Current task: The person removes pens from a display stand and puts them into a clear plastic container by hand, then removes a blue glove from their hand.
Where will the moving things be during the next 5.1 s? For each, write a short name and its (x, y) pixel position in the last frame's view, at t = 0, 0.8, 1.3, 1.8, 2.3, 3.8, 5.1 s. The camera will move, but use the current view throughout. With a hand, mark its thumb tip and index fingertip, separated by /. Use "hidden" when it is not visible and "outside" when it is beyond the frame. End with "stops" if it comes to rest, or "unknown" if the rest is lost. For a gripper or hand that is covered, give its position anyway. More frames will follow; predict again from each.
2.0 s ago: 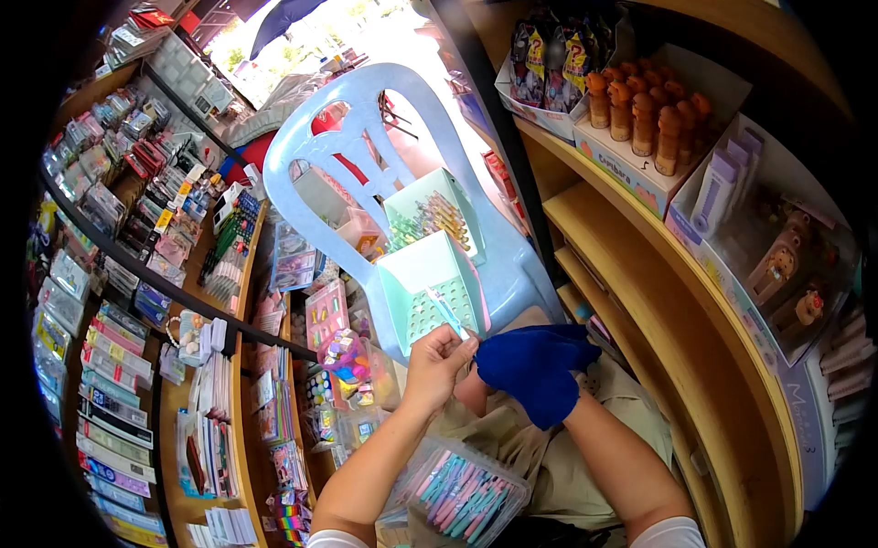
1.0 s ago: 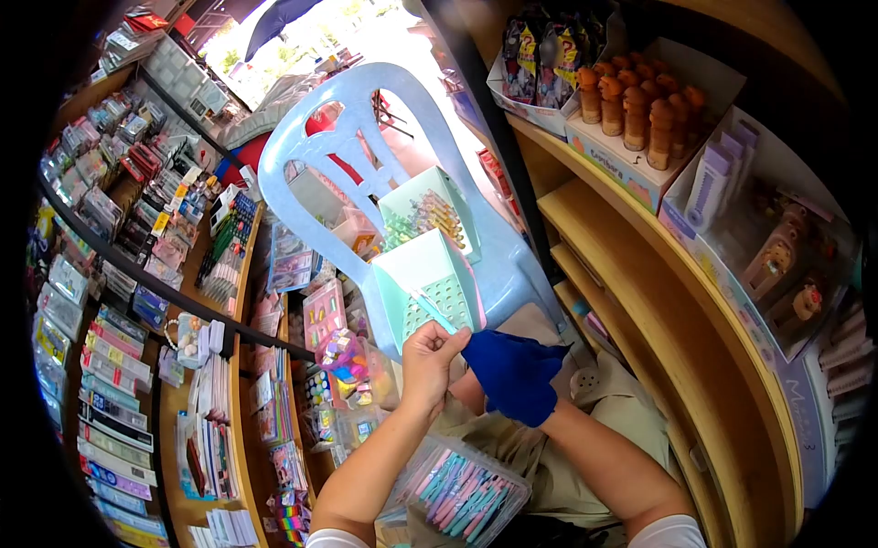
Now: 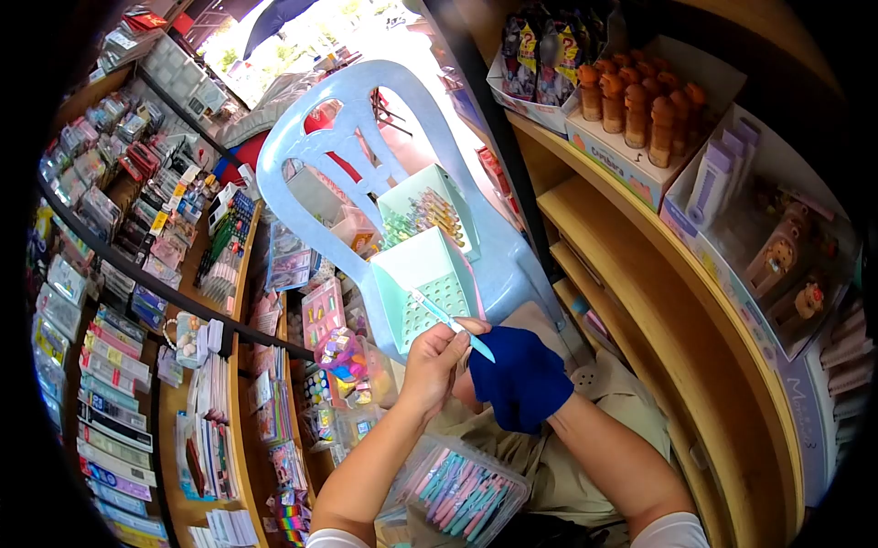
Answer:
light blue pen: (456, 326) (449, 328) (456, 327) (457, 341) (455, 329) (466, 328) (480, 346)
left hand: (469, 335)/(480, 331) (471, 339)/(472, 341) (480, 345)/(480, 346) (473, 350)/(476, 347) (471, 339)/(467, 353) (484, 343)/(479, 355) (496, 357)/(494, 352)
right hand: (478, 358)/(477, 355) (484, 362)/(488, 356) (484, 349)/(491, 344) (495, 352)/(500, 346) (491, 347)/(491, 340) (472, 361)/(485, 347) (498, 338)/(512, 318)

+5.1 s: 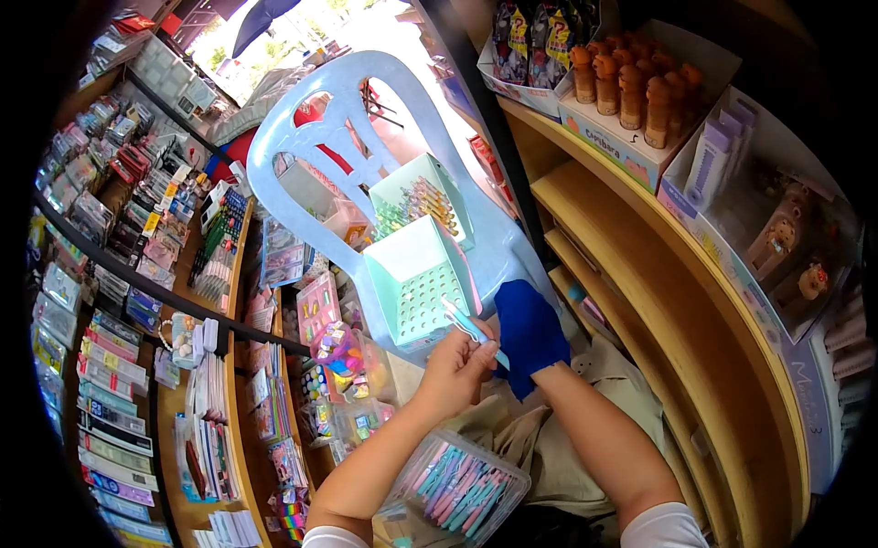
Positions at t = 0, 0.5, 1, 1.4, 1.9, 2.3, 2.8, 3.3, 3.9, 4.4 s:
light blue pen: (476, 334) (460, 321) (460, 329) (460, 325) (463, 337) (451, 326) (497, 352) (473, 339) (465, 335) (442, 317)
left hand: (493, 345)/(491, 340) (478, 330)/(476, 331) (479, 331)/(477, 335) (484, 333)/(480, 336) (468, 338)/(471, 333) (462, 327)/(467, 326) (497, 343)/(495, 358) (473, 332)/(478, 343) (458, 327)/(473, 332) (441, 318)/(455, 317)
right hand: (494, 327)/(508, 306) (486, 335)/(495, 332) (505, 317)/(508, 306) (484, 331)/(494, 329) (494, 332)/(501, 326) (490, 344)/(490, 339) (507, 306)/(509, 305) (507, 322)/(510, 322) (498, 311)/(502, 310) (477, 337)/(480, 336)

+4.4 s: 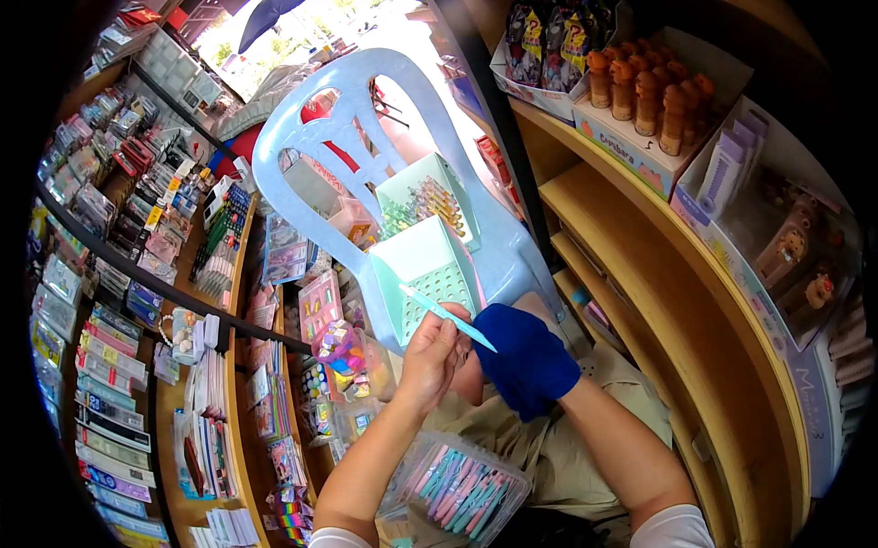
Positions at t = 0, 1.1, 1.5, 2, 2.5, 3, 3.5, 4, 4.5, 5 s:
light blue pen: (451, 319) (483, 335) (467, 330) (499, 288) (493, 337) (484, 335) (454, 325) (437, 308) (436, 441) hidden
clear plastic container of pens: (458, 489) (458, 489) (458, 489) (458, 489) (458, 489) (458, 489) (458, 489) (458, 489) (458, 489) (433, 508)
left hand: (451, 320)/(465, 319) (497, 342)/(503, 338) (460, 317)/(485, 312) (489, 323)/(490, 300) (491, 332)/(505, 345) (478, 327)/(496, 342) (448, 315)/(472, 316) (426, 296)/(446, 295) (414, 465)/(423, 446) (396, 509)/(382, 488)
right hand: (486, 339)/(488, 339) (518, 317)/(524, 306) (519, 317)/(521, 307) (487, 326)/(490, 315) (511, 317)/(508, 296) (500, 329)/(496, 325) (507, 317)/(506, 309) (478, 383)/(472, 378) (442, 419)/(448, 415) (449, 440)/(453, 430)

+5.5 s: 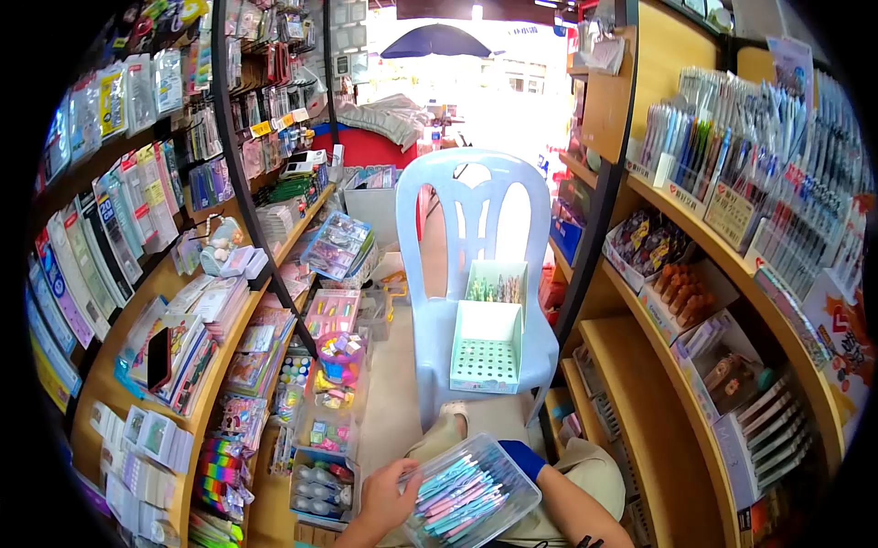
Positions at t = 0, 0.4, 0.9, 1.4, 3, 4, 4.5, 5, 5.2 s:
clear plastic container of pens: (466, 493) (457, 503) (455, 493) (449, 484) (422, 406) (455, 345) stops
left hand: (419, 478)/(414, 467) (405, 490)/(399, 477) (406, 484)/(400, 476) (394, 474)/(388, 467) (372, 399)/(375, 404) (444, 360)/(440, 367) outside/(488, 534) outside outside
right hand: (489, 462)/(486, 457) (511, 458)/(513, 455) (502, 387)/(498, 394) (490, 410)/(489, 415) (533, 411)/(536, 417) (534, 420)/(535, 417) (539, 418)/(539, 426) (535, 434)/(534, 439) (529, 434)/(533, 437)

